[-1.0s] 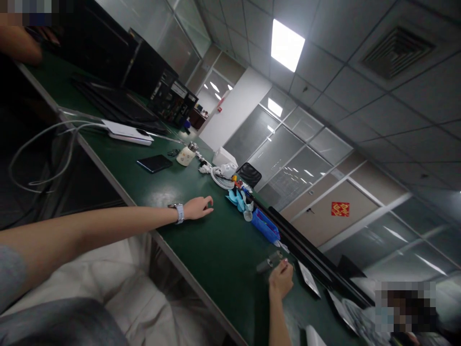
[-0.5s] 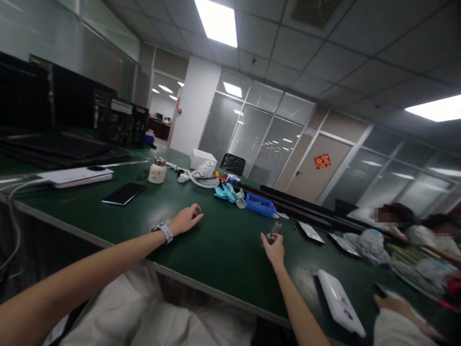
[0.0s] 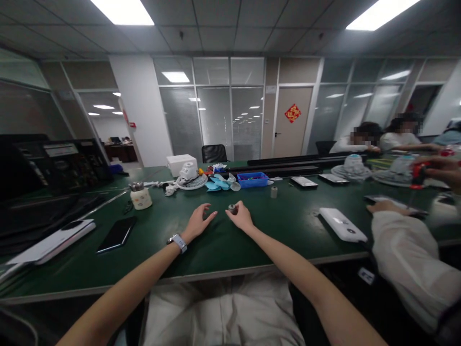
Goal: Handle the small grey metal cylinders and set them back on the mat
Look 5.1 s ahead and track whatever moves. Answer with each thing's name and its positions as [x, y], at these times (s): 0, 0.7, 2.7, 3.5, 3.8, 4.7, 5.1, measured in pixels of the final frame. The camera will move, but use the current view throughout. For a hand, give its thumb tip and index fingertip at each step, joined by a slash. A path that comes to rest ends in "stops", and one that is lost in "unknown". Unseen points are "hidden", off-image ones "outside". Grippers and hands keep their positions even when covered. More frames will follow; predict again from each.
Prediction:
small grey metal cylinder: [233, 209] [214, 214] [222, 211] [224, 211] [223, 210] [229, 204] [275, 199]
left hand: [215, 215]/[211, 207] [211, 208]/[212, 207] [203, 214]/[204, 213] [202, 212]/[202, 212] [197, 210]/[200, 211] [193, 215]/[196, 220] [192, 216]/[196, 221]
right hand: [228, 211]/[234, 209] [207, 219]/[215, 212] [216, 217]/[222, 210] [219, 217]/[226, 212] [218, 211]/[224, 211] [230, 198]/[232, 202] [272, 197]/[277, 196]

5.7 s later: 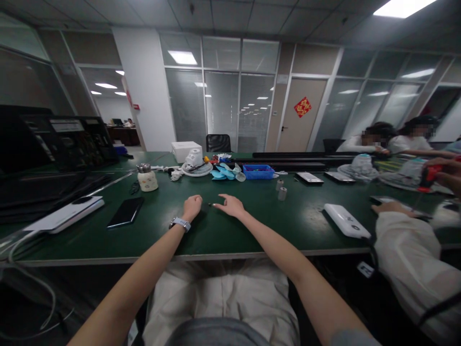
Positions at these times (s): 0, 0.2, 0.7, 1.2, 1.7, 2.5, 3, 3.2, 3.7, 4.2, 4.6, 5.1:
small grey metal cylinder: [282, 194] [282, 194] [282, 194] [282, 194] [282, 194] [281, 195] [281, 195] [281, 195] [274, 193] [271, 196] [266, 191] [272, 189]
tiny dark metal part: [210, 204] [209, 206] [279, 183] [283, 188] [283, 187] hidden hidden hidden hidden hidden hidden hidden
right hand: [217, 203]/[220, 195] [206, 206]/[209, 205] [282, 183]/[282, 183] [286, 188]/[285, 187] [285, 185]/[286, 186] [271, 180]/[276, 184] unknown

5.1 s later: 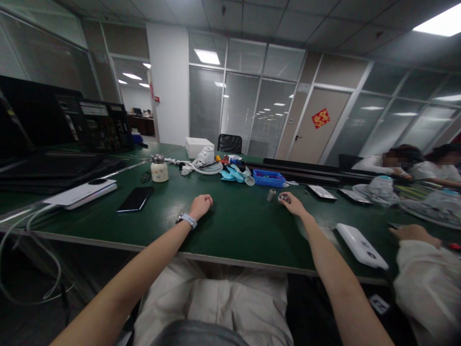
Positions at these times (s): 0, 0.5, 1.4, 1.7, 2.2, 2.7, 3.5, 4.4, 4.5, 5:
small grey metal cylinder: [282, 198] [289, 203] stops
small grey metal cylinder: [271, 195] [271, 195] [271, 194] [253, 195] [225, 203] stops
left hand: [207, 202]/[212, 206] [208, 202]/[212, 206] [208, 202]/[212, 206] [209, 202]/[213, 206] [222, 197]/[224, 192] [224, 200]/[227, 196] [225, 201]/[227, 197] [227, 204]/[225, 199] [227, 204]/[224, 200] [224, 200]/[224, 200]
right hand: [281, 200]/[280, 196] [289, 199]/[292, 197] [259, 199]/[266, 195] [244, 204]/[245, 198] [219, 214]/[217, 208] [220, 214]/[217, 210] [220, 215]/[217, 211] [223, 213]/[221, 213] stops

